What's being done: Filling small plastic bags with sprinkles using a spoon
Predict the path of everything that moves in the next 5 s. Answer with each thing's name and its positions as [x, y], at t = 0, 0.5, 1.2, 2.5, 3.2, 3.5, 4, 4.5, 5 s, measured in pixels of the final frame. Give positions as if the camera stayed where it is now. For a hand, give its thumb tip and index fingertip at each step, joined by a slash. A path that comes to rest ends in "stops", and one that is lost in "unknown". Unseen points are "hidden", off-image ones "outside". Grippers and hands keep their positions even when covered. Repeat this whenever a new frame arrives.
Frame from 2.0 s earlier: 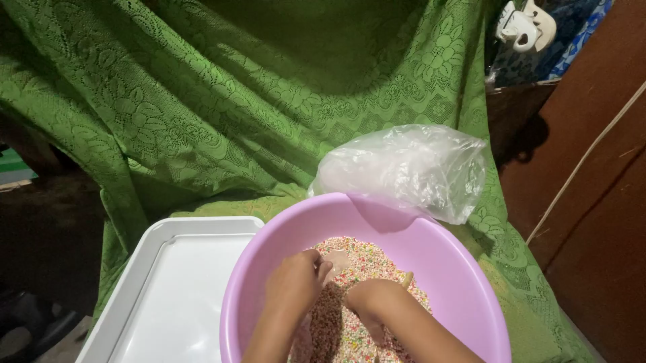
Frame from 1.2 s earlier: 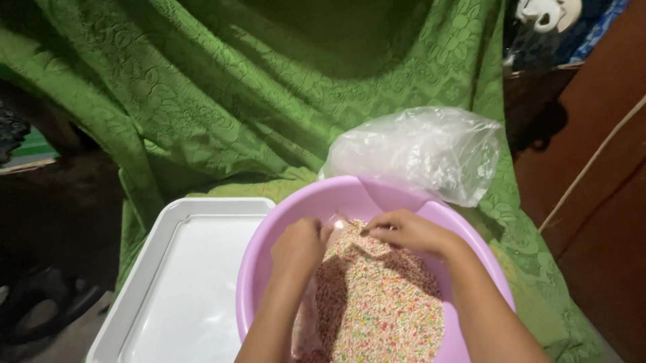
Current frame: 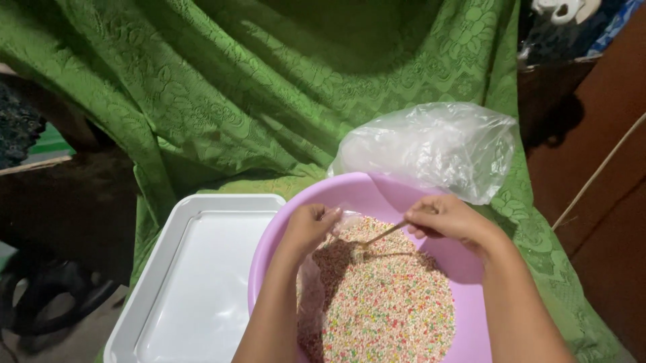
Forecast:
gold long-handled spoon: [389, 232] [384, 224] [422, 192] [418, 196] [437, 177] [423, 212] hidden hidden hidden
small clear plastic bag: [312, 277] [315, 278] [317, 278] [320, 279] [338, 266] [344, 265] [348, 267] [366, 255] [361, 238]
left hand: [343, 217]/[336, 227] [341, 234]/[337, 232] [346, 222]/[340, 234] [351, 214]/[350, 230] [347, 203]/[361, 213] [344, 194]/[354, 201] [348, 196]/[362, 199] [371, 225]/[382, 227] [382, 250]/[389, 255]
right hand: [406, 215]/[404, 218] [413, 192]/[407, 200] [471, 165]/[458, 173] [463, 164]/[448, 175] [504, 159]/[482, 166] [443, 164]/[426, 178] [361, 208]/[359, 201] [394, 182]/[393, 180] [398, 183]/[396, 186]

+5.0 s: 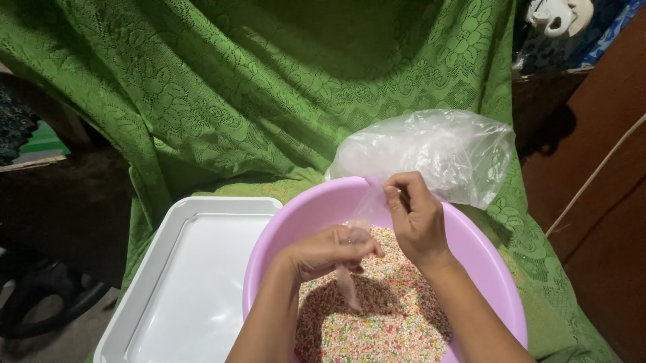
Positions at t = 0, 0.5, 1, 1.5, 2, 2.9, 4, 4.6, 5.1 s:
gold long-handled spoon: hidden [411, 265] [434, 298] [419, 289] [421, 287] [426, 283] hidden [505, 222] [405, 246]
small clear plastic bag: [353, 242] [336, 265] [336, 210] [346, 239] [342, 212] hidden [202, 308] stops
large clear bag of plastic bags: [425, 154] [425, 154] [425, 154] [425, 154] [425, 154] [425, 154] [410, 148] [418, 154] [427, 151]
left hand: [374, 254]/[381, 260] [369, 231]/[366, 244] [330, 200]/[329, 192] [345, 242]/[352, 231] [342, 218]/[347, 211] [231, 234]/[219, 207] [372, 270]/[360, 257] [380, 198]/[368, 174] [350, 190]/[361, 193]
right hand: [390, 187]/[388, 190] [363, 202]/[355, 205] [360, 236]/[355, 238] [350, 230]/[350, 227] [335, 234]/[343, 228] [368, 203]/[359, 201] [435, 169]/[438, 172] [445, 149]/[441, 161] [383, 175]/[381, 175]

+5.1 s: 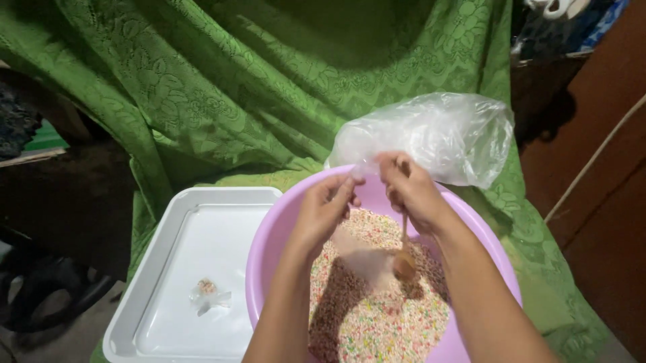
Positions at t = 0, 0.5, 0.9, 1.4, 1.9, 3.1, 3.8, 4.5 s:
gold long-handled spoon: [405, 232] [406, 227] [393, 228] [383, 226] [411, 192] [403, 182] hidden hidden
small clear plastic bag: [358, 247] [329, 249] [334, 278] [330, 273] [324, 279] [339, 273] [351, 241] [355, 217]
left hand: [349, 178]/[360, 181] [365, 210]/[351, 221] [329, 189]/[338, 190] [344, 203]/[343, 210] [336, 201]/[335, 220] [342, 199]/[352, 215] [333, 181]/[349, 188] [347, 183]/[355, 173]
right hand: [382, 162]/[380, 163] [372, 178]/[371, 179] [391, 180]/[382, 173] [396, 193]/[386, 206] [463, 158]/[441, 170] [448, 148]/[428, 164] [350, 188]/[358, 176] [363, 181]/[366, 181]

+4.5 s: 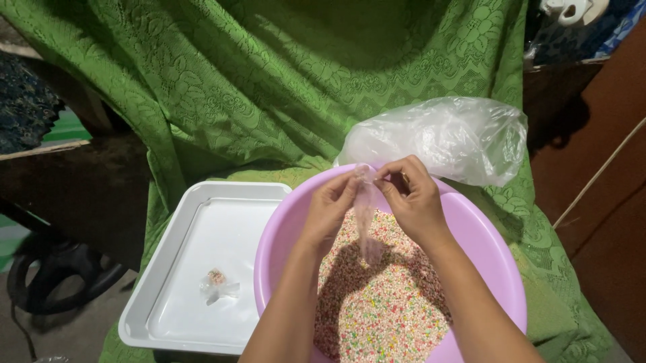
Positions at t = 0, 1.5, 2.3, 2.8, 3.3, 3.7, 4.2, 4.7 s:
gold long-handled spoon: hidden [404, 253] hidden hidden [427, 242] hidden hidden hidden
small clear plastic bag: [364, 214] [370, 221] [348, 224] [342, 205] [319, 234] [301, 257] stops
left hand: [359, 179]/[366, 170] [375, 221]/[372, 221] [346, 210]/[348, 208] [354, 202]/[346, 204] [334, 218]/[333, 206] [370, 257]/[360, 254] [373, 258]/[360, 251] [368, 248]/[357, 246]
right hand: [374, 178]/[378, 177] [365, 210]/[363, 209] [347, 221]/[354, 217] [359, 213]/[361, 207] [380, 169]/[379, 168] [515, 127]/[525, 126] [456, 158]/[456, 161] [484, 147]/[486, 151]

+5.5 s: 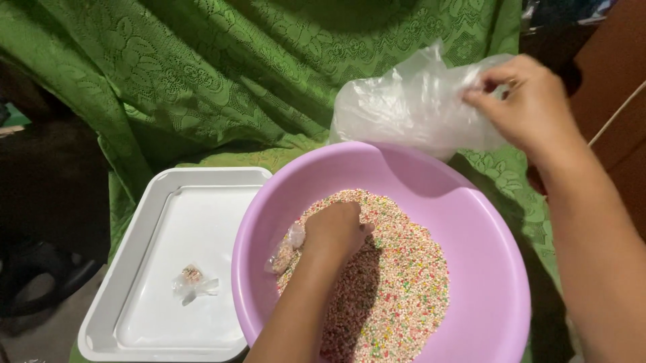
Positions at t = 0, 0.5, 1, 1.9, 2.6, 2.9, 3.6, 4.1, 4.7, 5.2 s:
gold long-handled spoon: hidden [408, 234] [426, 222] [414, 239] [422, 232] [424, 229] [400, 210] [372, 195] [416, 159] [410, 159]
small clear plastic bag: [469, 89] [357, 167] [357, 193] [341, 250] [325, 253] [314, 252] [310, 244] [319, 257] [320, 264] [325, 265]
large clear bag of plastic bags: [422, 104] [434, 116] stops
left hand: [368, 228]/[353, 222] [376, 158]/[370, 137] [360, 232]/[339, 237] [363, 209]/[352, 203] [358, 194]/[347, 190] [351, 186]/[347, 190] [334, 176]/[334, 178] [328, 173]/[331, 191] [328, 176]/[330, 198] [343, 185]/[350, 203]
right hand: [472, 93]/[475, 90] [363, 185]/[357, 186] [398, 152]/[400, 160] [366, 177]/[368, 177] [376, 180]/[374, 182] [380, 171]/[378, 169] [401, 166]/[411, 192] [384, 170]/[375, 185] [464, 127]/[440, 142] [450, 121]/[428, 142]

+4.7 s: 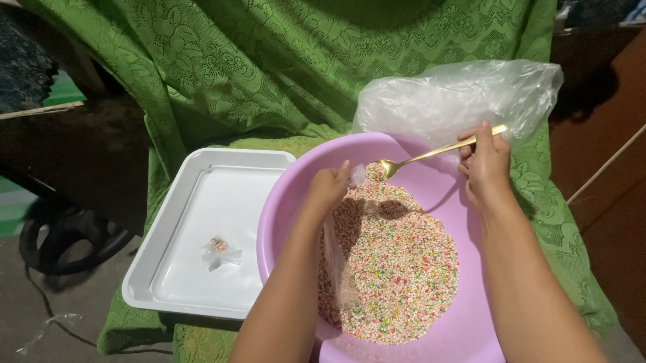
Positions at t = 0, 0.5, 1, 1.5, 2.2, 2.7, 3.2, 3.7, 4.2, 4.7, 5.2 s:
gold long-handled spoon: [436, 152] [430, 151] [451, 141] hidden hidden [450, 212] [450, 243] hidden hidden hidden hidden
small clear plastic bag: hidden hidden hidden hidden hidden hidden hidden hidden hidden [307, 227] [314, 196]
small clear plastic bag: [336, 247] [340, 248] [345, 236] [352, 234] [362, 223] [384, 159] [371, 172] [370, 185] [374, 172] [235, 232] [235, 232]
left hand: [349, 164]/[349, 186] [363, 173]/[368, 192] [357, 158]/[371, 166] [363, 149]/[374, 161] [386, 168]/[394, 177] [381, 187]/[373, 189] [369, 156]/[371, 154] [366, 174]/[366, 162] [386, 182]/[385, 159] [240, 187]/[233, 162] [295, 211]/[303, 200]
right hand: [487, 123]/[461, 137] [472, 115]/[449, 135] [507, 115]/[477, 131] [371, 174]/[374, 160] [392, 149]/[397, 151] [448, 125]/[453, 127] [383, 189]/[374, 189] [373, 175]/[385, 157] [384, 170]/[387, 166] [371, 181]/[372, 174] [369, 178]/[368, 172]

